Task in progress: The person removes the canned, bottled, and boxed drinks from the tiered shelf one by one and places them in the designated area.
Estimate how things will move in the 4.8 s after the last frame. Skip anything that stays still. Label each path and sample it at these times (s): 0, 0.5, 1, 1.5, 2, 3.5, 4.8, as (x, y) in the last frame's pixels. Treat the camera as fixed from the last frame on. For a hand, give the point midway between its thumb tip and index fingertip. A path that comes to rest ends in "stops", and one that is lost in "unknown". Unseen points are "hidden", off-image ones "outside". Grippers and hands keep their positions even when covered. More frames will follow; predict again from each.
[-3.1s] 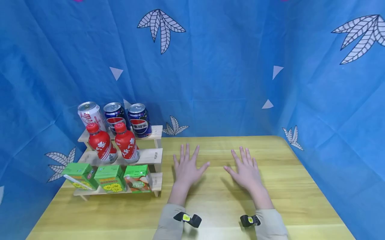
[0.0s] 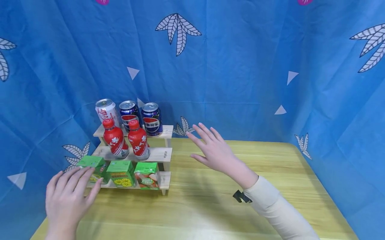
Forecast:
blue Pepsi can: (152, 119) (152, 119) (152, 119) (152, 119) (152, 119) (153, 120) (203, 120)
left hand: (100, 174) (87, 181) (94, 183) (99, 184) stops
right hand: (191, 144) (183, 132) (177, 119) (171, 115) (164, 114) (153, 113) (202, 116)

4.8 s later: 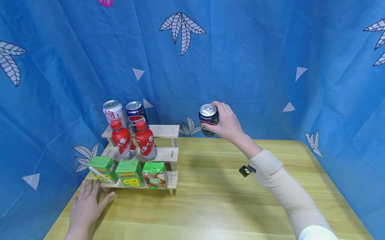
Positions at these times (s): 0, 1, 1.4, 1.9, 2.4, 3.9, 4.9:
blue Pepsi can: (209, 120) (245, 141) (257, 146) (266, 151) (269, 153) stops
right hand: (208, 115) (246, 136) (260, 141) (269, 145) (271, 147) (272, 141) (233, 122)

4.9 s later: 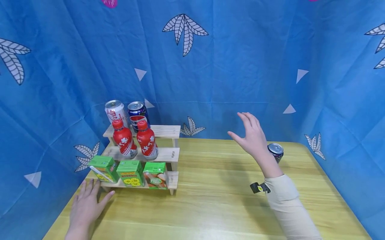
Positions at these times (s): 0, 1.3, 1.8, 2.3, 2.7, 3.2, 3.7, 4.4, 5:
blue Pepsi can: (137, 115) (137, 115) (137, 115) (137, 115) (137, 115) (137, 115) (138, 116) (143, 116) (155, 118)
right hand: (235, 123) (177, 110) (160, 109) (151, 109) (144, 111) (141, 110) (138, 110) (143, 110) (154, 111)

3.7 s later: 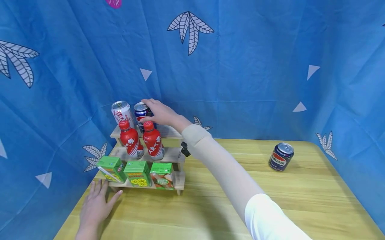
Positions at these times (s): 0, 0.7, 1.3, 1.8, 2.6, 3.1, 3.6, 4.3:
blue Pepsi can: (144, 117) (149, 116) (161, 119) (171, 120) (197, 124) (216, 131) (234, 140) (245, 149)
right hand: (144, 110) (149, 111) (160, 111) (171, 114) (198, 118) (217, 125) (235, 133) (247, 142)

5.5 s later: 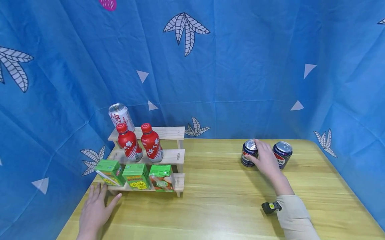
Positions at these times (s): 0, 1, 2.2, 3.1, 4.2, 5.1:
right hand: (252, 147) (252, 146) (226, 135) (193, 126) (150, 108) (121, 104)

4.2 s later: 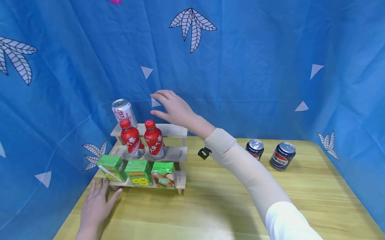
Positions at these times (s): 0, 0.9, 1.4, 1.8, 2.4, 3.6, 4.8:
right hand: (154, 105) (125, 100) (122, 101) (122, 105) (122, 107) (122, 106) (127, 101)

